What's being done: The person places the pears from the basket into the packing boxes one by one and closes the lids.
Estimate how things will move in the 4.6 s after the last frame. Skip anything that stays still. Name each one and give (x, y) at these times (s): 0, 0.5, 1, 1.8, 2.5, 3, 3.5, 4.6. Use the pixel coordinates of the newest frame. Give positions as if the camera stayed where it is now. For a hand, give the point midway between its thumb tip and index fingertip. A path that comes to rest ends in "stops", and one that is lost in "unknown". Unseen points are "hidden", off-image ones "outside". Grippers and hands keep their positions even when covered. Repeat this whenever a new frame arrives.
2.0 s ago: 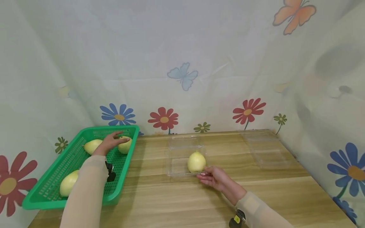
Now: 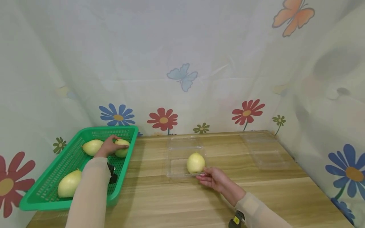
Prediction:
pale yellow pear: (121, 148) (120, 145) (118, 141) (110, 136) (110, 130) (111, 126) (114, 123) (123, 122)
left hand: (122, 142) (120, 140) (117, 135) (110, 130) (109, 123) (111, 119) (115, 116) (123, 115)

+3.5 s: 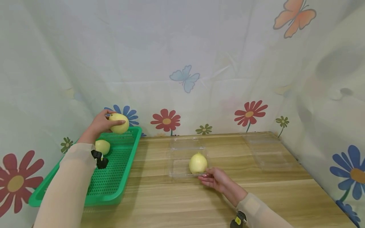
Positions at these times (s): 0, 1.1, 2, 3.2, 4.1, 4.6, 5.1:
pale yellow pear: (119, 124) (127, 122) (137, 125) (152, 130) (164, 142) (169, 147) (173, 151)
left hand: (119, 116) (127, 116) (138, 119) (151, 124) (162, 136) (167, 141) (172, 145)

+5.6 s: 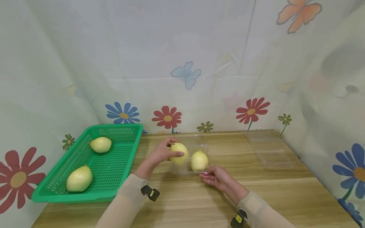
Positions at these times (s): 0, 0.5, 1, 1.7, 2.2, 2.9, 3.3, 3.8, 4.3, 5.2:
pale yellow pear: (179, 154) (181, 157) (181, 158) (181, 162) stops
left hand: (178, 147) (182, 151) (182, 152) (184, 157) (183, 155) (182, 155) (180, 151) (174, 146) (159, 157) (166, 164)
right hand: (201, 168) (201, 168) (201, 168) (201, 168) (201, 167) (201, 168) (201, 167) (202, 169) (212, 161) unknown

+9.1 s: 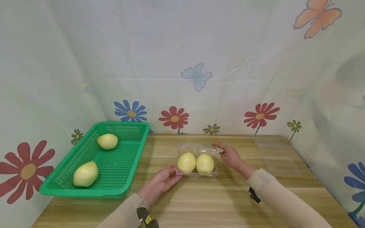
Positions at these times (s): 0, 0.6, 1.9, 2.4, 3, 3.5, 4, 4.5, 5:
left hand: (173, 165) (173, 166) (175, 167) (174, 168) (174, 167) (178, 157) (180, 163) stops
right hand: (213, 147) (214, 150) (215, 153) (214, 153) (214, 153) (214, 153) (214, 151) (215, 168) (210, 172)

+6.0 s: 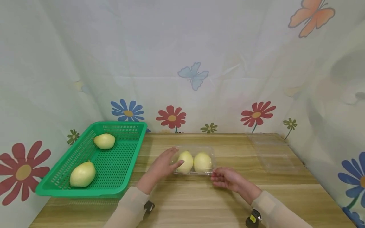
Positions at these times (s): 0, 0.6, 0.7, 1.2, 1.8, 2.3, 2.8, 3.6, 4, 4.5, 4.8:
pale yellow pear: (184, 161) (183, 161) (182, 161) (175, 155) (164, 146) (157, 142) (155, 141) stops
clear plastic clamshell box: (193, 160) (193, 160) (192, 160) (184, 155) (173, 146) (165, 141) (163, 140) stops
pale yellow pear: (202, 162) (202, 163) (201, 161) (193, 157) (181, 148) (173, 143) (171, 142) stops
left hand: (178, 155) (171, 175) (171, 180) (165, 189) (165, 188) (167, 191) (166, 190) (166, 190) stops
right hand: (207, 171) (207, 170) (206, 170) (197, 164) (184, 154) (176, 149) (174, 147) (174, 146) (180, 145) (189, 148) (196, 155)

